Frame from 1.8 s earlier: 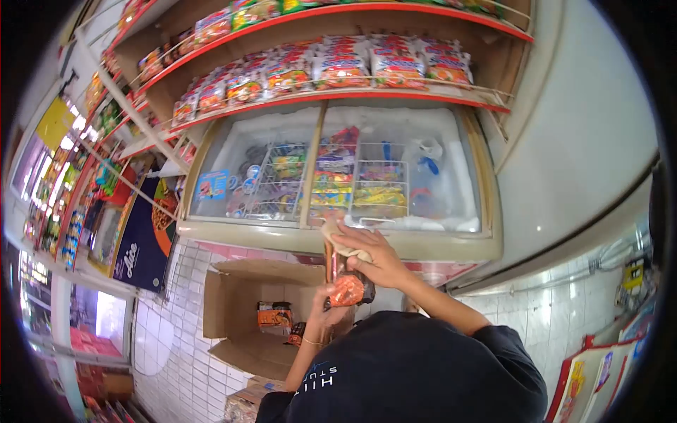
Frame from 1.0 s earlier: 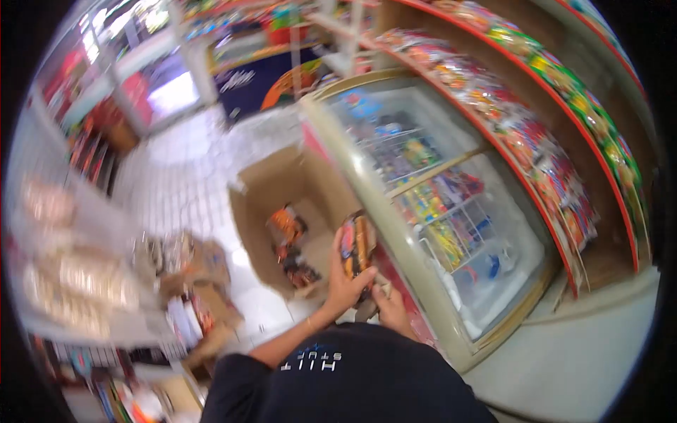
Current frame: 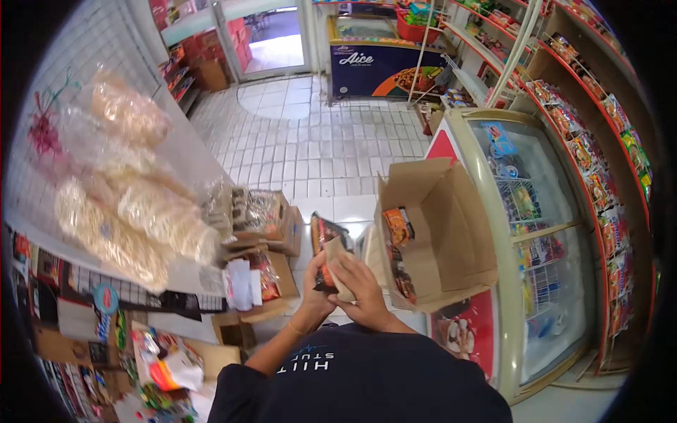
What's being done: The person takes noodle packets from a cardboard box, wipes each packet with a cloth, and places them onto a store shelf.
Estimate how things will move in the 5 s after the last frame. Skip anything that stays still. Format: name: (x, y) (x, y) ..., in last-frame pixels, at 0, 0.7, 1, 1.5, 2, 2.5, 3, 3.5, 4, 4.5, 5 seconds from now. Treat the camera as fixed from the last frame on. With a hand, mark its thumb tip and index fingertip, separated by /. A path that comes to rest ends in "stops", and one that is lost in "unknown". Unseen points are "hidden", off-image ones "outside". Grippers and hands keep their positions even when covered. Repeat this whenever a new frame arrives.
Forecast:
beige cloth: (341, 266) (338, 180) (351, 115) (400, 116) (421, 113) (463, 128) (479, 155) (475, 163) (482, 157) (476, 157) (446, 199)
black and orange noodle packet: (328, 252) (303, 195) (316, 134) (366, 118) (395, 106) (458, 112) (591, 51) (603, 95) (603, 96) (602, 96) (594, 89)
left hand: (318, 254)/(334, 249) (270, 177)/(284, 179) (287, 126)/(291, 129) (351, 91)/(359, 97) (396, 67)/(404, 79) (451, 88)/(464, 93) (579, 41)/(583, 33) (600, 84)/(608, 85) (597, 86)/(608, 86) (597, 86)/(606, 89) (599, 82)/(607, 80)
right hand: (334, 296)/(332, 265) (315, 183)/(317, 173) (340, 111)/(338, 111) (392, 109)/(390, 112) (416, 106)/(415, 108) (470, 125)/(471, 128) (490, 158)/(489, 165) (482, 165)/(481, 174) (487, 159)/(486, 165) (480, 159)/(480, 165) (450, 200)/(444, 208)

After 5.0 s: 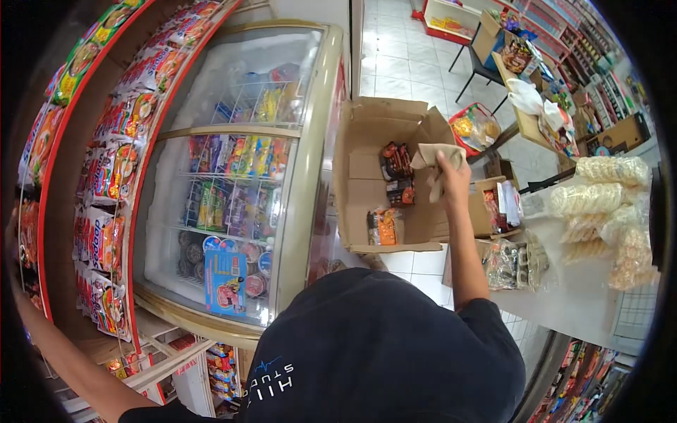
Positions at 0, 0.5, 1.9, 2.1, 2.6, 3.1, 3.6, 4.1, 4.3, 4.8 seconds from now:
beige cloth: (434, 162) hidden (338, 217) (336, 194) (250, 199) (265, 208) (324, 195) (283, 231) (278, 237) (266, 201)
black and orange noodle packet: (401, 194) (397, 194) (294, 201) (275, 203) (279, 224) (253, 216) (280, 211) (267, 224) (259, 229) (294, 239)
right hand: (439, 153)/(441, 152) (401, 182)/(406, 182) (334, 211)/(317, 211) (339, 191)/(324, 187) (277, 202)/(254, 200) (285, 234)/(269, 222) (337, 169)/(308, 176) (295, 262)/(276, 221) (307, 277)/(283, 252) (287, 225)/(275, 203)

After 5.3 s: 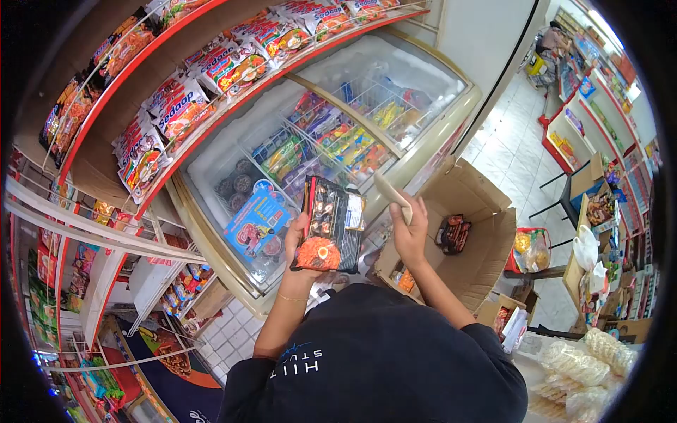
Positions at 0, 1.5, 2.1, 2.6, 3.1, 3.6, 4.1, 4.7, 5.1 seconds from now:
beige cloth: (394, 197) (362, 226) (399, 208) (383, 196) (329, 253) (375, 203) (392, 227) (403, 229) (383, 234)
black and orange noodle packet: (330, 225) (333, 203) (344, 213) (348, 237) (337, 228) (298, 215) hidden (121, 39) (124, 41)
left hand: (304, 215)/(336, 200) (311, 199)/(332, 191) (329, 220)/(330, 204) (332, 237)/(344, 222) (333, 275)/(339, 237) (286, 234)/(288, 197) unknown
right hand: (387, 210)/(392, 192) (345, 247)/(354, 208) (386, 211)/(378, 199) (365, 209)/(363, 205) (349, 279)/(329, 261) (381, 207)/(378, 201) (396, 220)/(393, 219) (404, 229)/(402, 229) (382, 237)/(387, 233)

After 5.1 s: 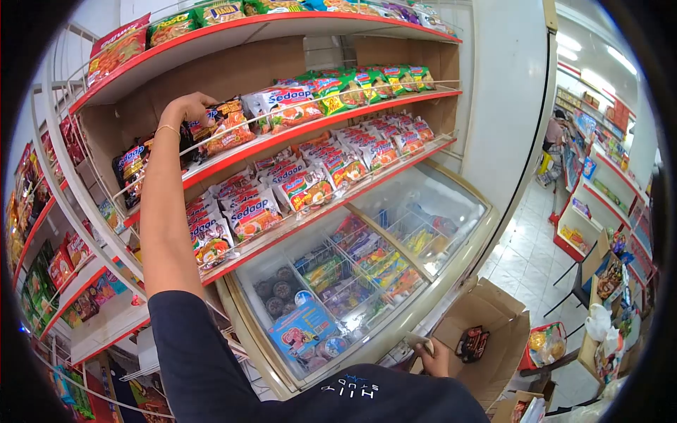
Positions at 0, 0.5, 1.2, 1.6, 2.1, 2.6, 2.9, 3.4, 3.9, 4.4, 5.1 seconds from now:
beige cloth: (419, 344) (417, 349) (444, 347) (468, 342) (451, 351) (442, 345) (441, 341) (451, 333) (492, 321) (477, 342) (434, 311)
black and orange noodle packet: (469, 343) (469, 343) (469, 343) (469, 343) (459, 344) (446, 335) (445, 329) (450, 324) (486, 308) (412, 331) (397, 347)
left hand: (207, 127)/(219, 108) (225, 139)/(226, 101) (203, 86)/(196, 70) (337, 256)/(339, 253) (375, 345)/(373, 344) (392, 362)/(388, 359) (393, 375)/(390, 371) (396, 380)/(393, 377) (409, 350)/(415, 357) (402, 321)/(411, 317) (388, 321)/(395, 325)
right hand: (418, 346)/(422, 343) (416, 352)/(421, 347) (447, 347)/(449, 345) (465, 341)/(469, 338) (454, 348)/(460, 343) (448, 344)/(452, 345) (450, 338)/(446, 338) (457, 331)/(455, 333) (496, 321)/(498, 317) (484, 340)/(481, 331) (426, 324)/(426, 308)

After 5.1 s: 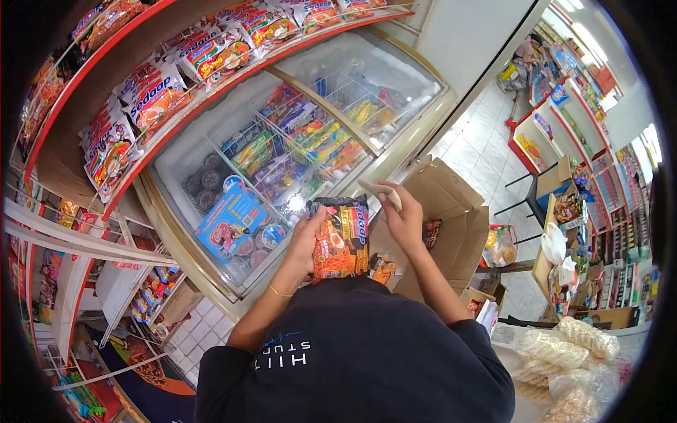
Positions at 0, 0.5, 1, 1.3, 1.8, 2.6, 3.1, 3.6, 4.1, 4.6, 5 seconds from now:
beige cloth: (383, 192) (342, 226) (382, 214) (355, 199) (307, 212) (317, 186) (308, 200) (377, 210) (381, 200) (380, 192) (387, 207)
black and orange noodle packet: (340, 239) (315, 210) (346, 218) (335, 204) (287, 214) (311, 235) (304, 229) (324, 194) (327, 210) (293, 205) hidden
left hand: (324, 206)/(334, 210) (283, 192)/(309, 188) (316, 184)/(314, 176) (351, 206)/(321, 170) (272, 190)/(297, 183) (289, 208)/(304, 199) (287, 191)/(304, 191) (277, 196)/(290, 193) (284, 215)/(277, 202) (275, 233)/(273, 184) unknown
right hand: (373, 208)/(373, 188) (347, 253)/(339, 236) (359, 219)/(360, 198) (344, 209)/(344, 182) (310, 257)/(294, 221) (314, 214)/(307, 182) (306, 230)/(302, 199) (355, 210)/(354, 193) (362, 201)/(357, 188) (360, 190)/(365, 181) (383, 193)/(386, 188)

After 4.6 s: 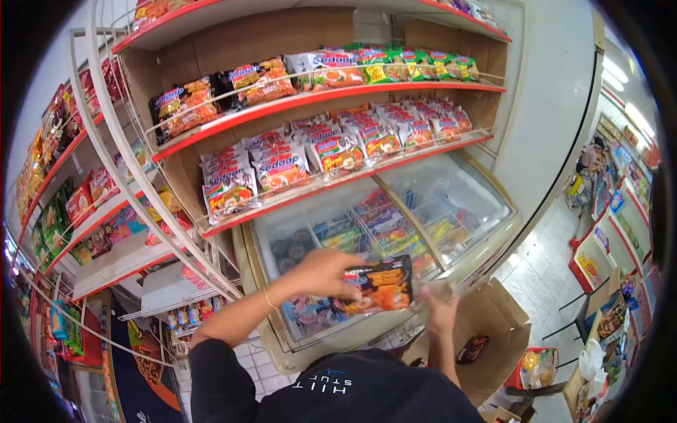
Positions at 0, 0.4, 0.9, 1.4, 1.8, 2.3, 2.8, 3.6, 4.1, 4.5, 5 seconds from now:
beige cloth: (439, 293) (442, 307) (437, 318) (433, 325) (462, 326) hidden hidden (480, 344) (469, 338) (469, 342) (431, 331)
black and orange noodle packet: (376, 287) (275, 32) (269, 79) (273, 78) (267, 81) (267, 81) (267, 81) (270, 82) (266, 81) (262, 82) (257, 84)
black and orange noodle packet: (472, 349) (472, 349) (472, 349) (472, 349) (472, 349) (472, 349) (463, 351) (471, 344) (461, 323) (460, 326) (409, 314)
left hand: (359, 300)/(367, 268) (258, 46)/(253, 18) (257, 78)/(257, 64) (260, 82)/(261, 56) (257, 76)/(258, 61) (315, 242)/(315, 238) (270, 136)/(261, 112) (278, 76)/(281, 42) (268, 95)/(272, 57) (268, 89)/(267, 56) (373, 281)/(382, 245)
right hand: (425, 288)/(430, 283) (442, 295)/(444, 293) (434, 310)/(437, 311) (431, 312)/(432, 312) (458, 331)/(461, 327) (463, 350)/(472, 350) (455, 348)/(466, 346) (482, 345)/(485, 340) (472, 333)/(474, 326) (470, 339)/(471, 333) (432, 332)/(429, 321)

